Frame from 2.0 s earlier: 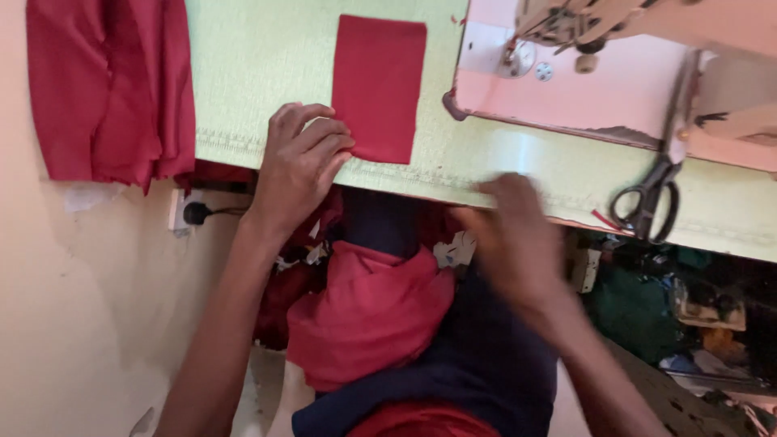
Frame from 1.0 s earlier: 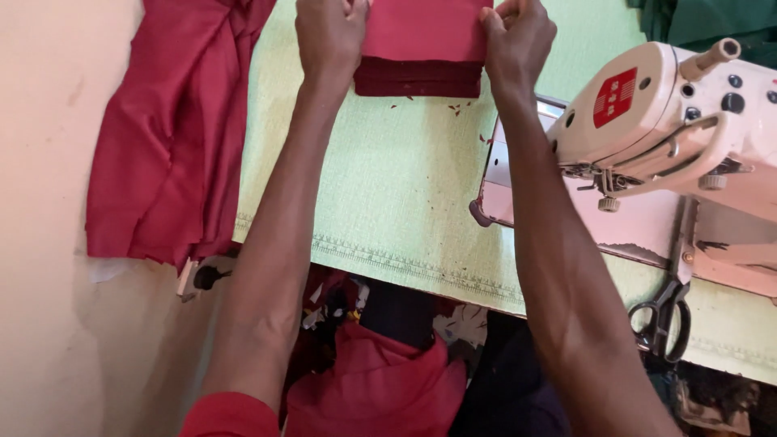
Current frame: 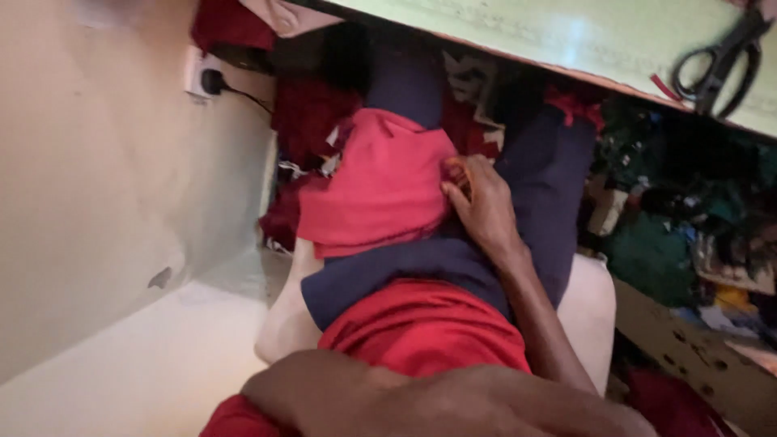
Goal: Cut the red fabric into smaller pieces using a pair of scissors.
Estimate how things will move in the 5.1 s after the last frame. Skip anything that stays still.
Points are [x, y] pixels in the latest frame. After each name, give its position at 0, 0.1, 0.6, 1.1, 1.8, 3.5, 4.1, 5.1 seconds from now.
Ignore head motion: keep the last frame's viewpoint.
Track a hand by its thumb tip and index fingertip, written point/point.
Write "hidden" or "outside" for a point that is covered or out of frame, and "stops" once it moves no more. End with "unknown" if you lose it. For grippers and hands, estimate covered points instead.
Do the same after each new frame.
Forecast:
red fabric strip: [388, 182] [388, 182] [451, 214] [430, 90] [460, 17] outside hidden [402, 11]
left hand: [491, 265]/[476, 218] [488, 258]/[474, 204] [390, 197]/[366, 198] unknown
right hand: [440, 186]/[442, 167] [439, 193]/[436, 169] [501, 200]/[528, 207] [481, 214]/[484, 212] [461, 225]/[463, 191] [469, 99]/[494, 87] [459, 126]/[462, 87] [521, 91]/[486, 84]

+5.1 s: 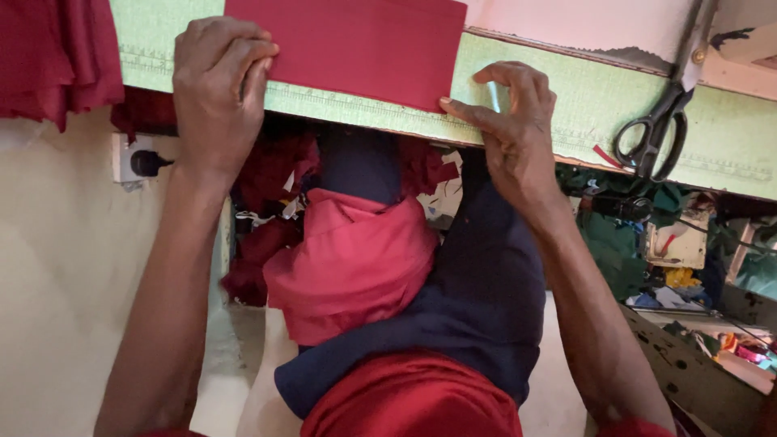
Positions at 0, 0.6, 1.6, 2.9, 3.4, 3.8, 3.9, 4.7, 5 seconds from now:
black-handled scissors: [680, 87] [680, 87] [680, 87] [467, 209] [468, 195] [460, 165] [458, 159] [456, 150] [519, 197]
red fabric strip: [346, 46] [352, 45] [391, 48] [502, 65] [504, 62] [501, 62] [499, 65] [523, 72] [531, 65]
left hand: [270, 47]/[272, 46] [269, 57]/[272, 44] [331, 82]/[324, 81] [440, 110]/[435, 102] [436, 106]/[425, 102] [435, 107]/[423, 102] [435, 108]/[421, 105] [440, 142]/[420, 139] [492, 72]/[499, 29]
right hand: [477, 103]/[442, 100] [475, 104]/[445, 101] [507, 100]/[489, 104] [466, 280]/[461, 295] [455, 266]/[460, 283] [452, 241]/[450, 259] [446, 234]/[446, 252] [453, 210]/[453, 241] [501, 264]/[489, 282]

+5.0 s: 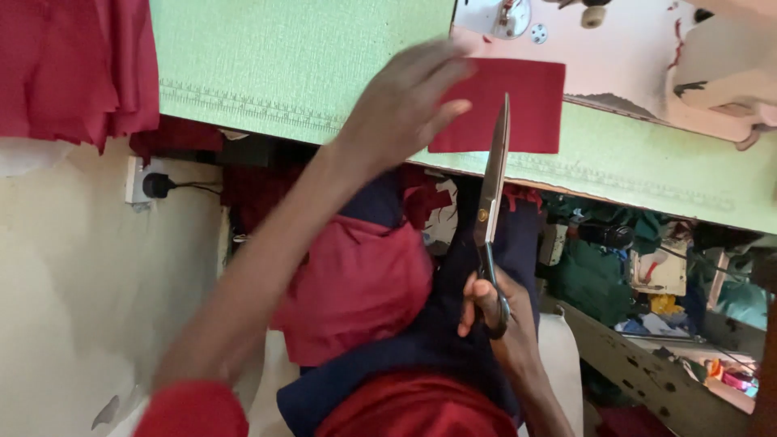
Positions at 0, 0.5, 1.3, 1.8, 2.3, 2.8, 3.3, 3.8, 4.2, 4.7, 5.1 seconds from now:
black-handled scissors: [489, 216] [485, 246] [450, 201] [453, 184] [451, 181] [445, 177] [496, 213] [483, 165] [487, 162] [633, 129] [646, 104]
red fabric strip: [500, 106] [376, 62] [368, 84] [371, 82] [381, 91] [382, 104] [390, 111] [396, 119] [402, 126] [397, 97] [383, 52]
left hand: [467, 111]/[473, 76] [380, 90]/[338, 29] [415, 122]/[395, 62] [417, 122]/[396, 61] [391, 78]/[376, 20] [405, 90]/[388, 30] [397, 47]/[391, 38] [412, 82]/[407, 66] [418, 93]/[395, 26] [420, 3]/outside [392, 84]/[388, 70]
right hand: [477, 279]/[468, 297] [468, 298]/[466, 320] [432, 291]/[463, 290] [440, 277]/[460, 291] [435, 274]/[462, 284] [434, 277]/[457, 302] [487, 289]/[461, 315] [464, 260]/[507, 246] [467, 253]/[511, 243] [588, 191]/[603, 213] [493, 178]/[504, 170]

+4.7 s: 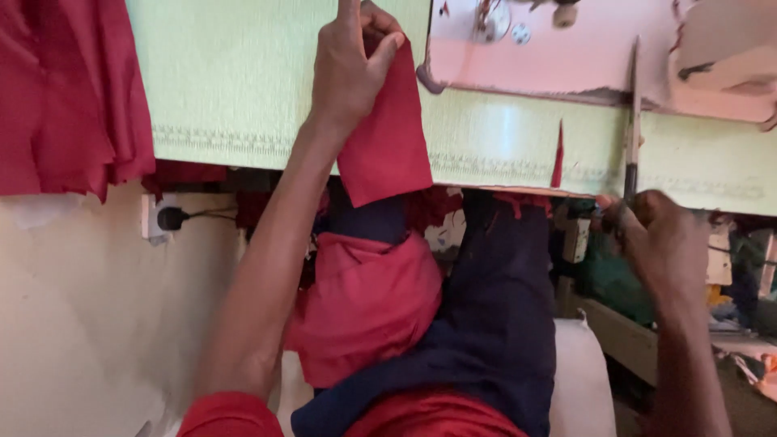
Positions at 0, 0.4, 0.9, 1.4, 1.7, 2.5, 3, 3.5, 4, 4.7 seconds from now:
red fabric strip: [386, 127] [364, 91] [352, 125] outside outside outside hidden hidden hidden hidden
red fabric strip: hidden hidden hidden hidden hidden hidden [358, 305] [377, 281] [397, 297] [396, 177]
left hand: [401, 32]/outside [378, 119]/[372, 106] [379, 189]/[368, 168] outside outside outside [348, 275]/[345, 256] [387, 299]/[387, 284] [246, 217]/[258, 207] [407, 52]/outside
right hand: [600, 200]/[618, 222] [493, 199]/[505, 190] [379, 179]/[371, 163] outside outside outside [407, 291]/[410, 266] [409, 279]/[406, 279] [512, 312]/[512, 318] [437, 302]/[431, 290]

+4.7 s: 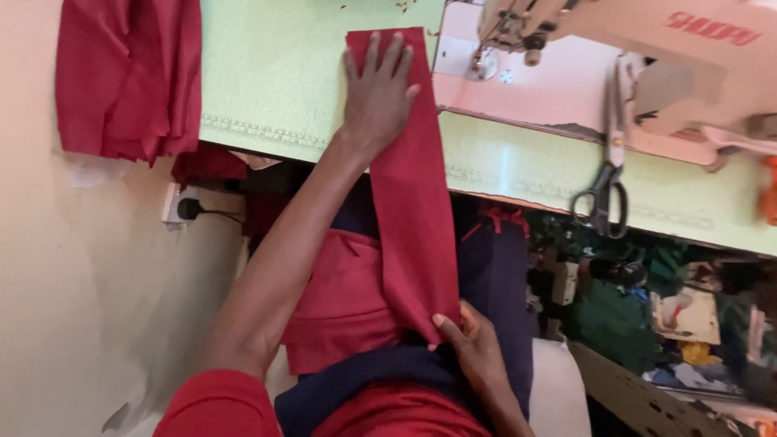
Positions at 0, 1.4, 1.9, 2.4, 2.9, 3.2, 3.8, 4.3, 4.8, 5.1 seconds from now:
red fabric strip: [410, 188] [393, 110] [398, 113] [395, 117] [389, 121] [375, 113] [388, 125] [383, 118] [377, 118] [376, 123]
left hand: [428, 87]/[414, 45] [429, 186]/[434, 174] [398, 45]/[393, 42] [409, 45]/[392, 45] [411, 75]/[407, 42] [409, 100]/[398, 50] [352, 123]/[343, 89] [326, 131]/[329, 124] [322, 127]/[322, 126] [320, 131]/[322, 129]
right hand: [437, 313]/[432, 304] [437, 198]/[433, 178] [425, 186]/[441, 194] [417, 191]/[441, 196] [402, 193]/[426, 155] [400, 223]/[413, 170] [475, 178]/[461, 160] [474, 172]/[452, 160] stops

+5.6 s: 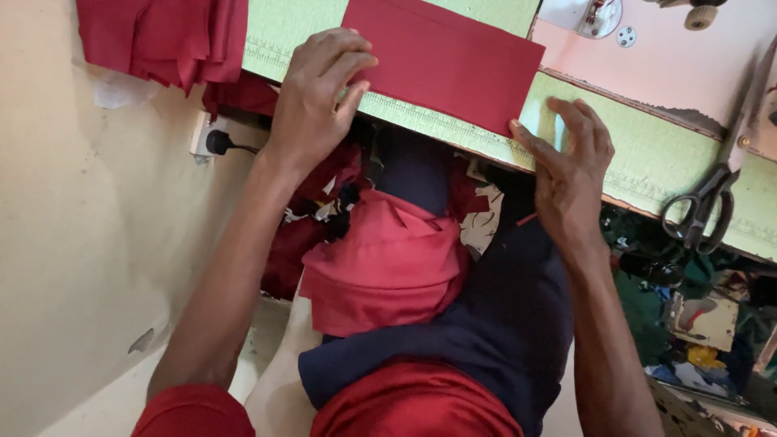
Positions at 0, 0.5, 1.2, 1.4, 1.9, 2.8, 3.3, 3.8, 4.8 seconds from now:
black-handled scissors: [732, 158] [732, 158] [672, 235] [564, 308] [481, 249] [478, 215] [480, 185] [574, 230] [511, 225]
red fabric strip: [439, 63] [507, 104] [532, 120] [536, 120] [534, 128] [526, 130] [527, 132] [563, 114] [455, 71]
left hand: [368, 84]/[373, 66] [445, 135]/[434, 137] [466, 137]/[466, 142] [471, 147]/[470, 145] [475, 156]/[474, 159] [470, 163]/[468, 169] [469, 167]/[463, 176] [559, 120]/[600, 71] [497, 98]/[475, 35]
right hand: [538, 143]/[513, 126] [626, 167]/[625, 150] [631, 282]/[633, 271] [531, 348]/[512, 363] [462, 312]/[461, 330] [461, 271]/[468, 305] [468, 243]/[473, 275] [564, 293]/[530, 312] [481, 300]/[505, 310]

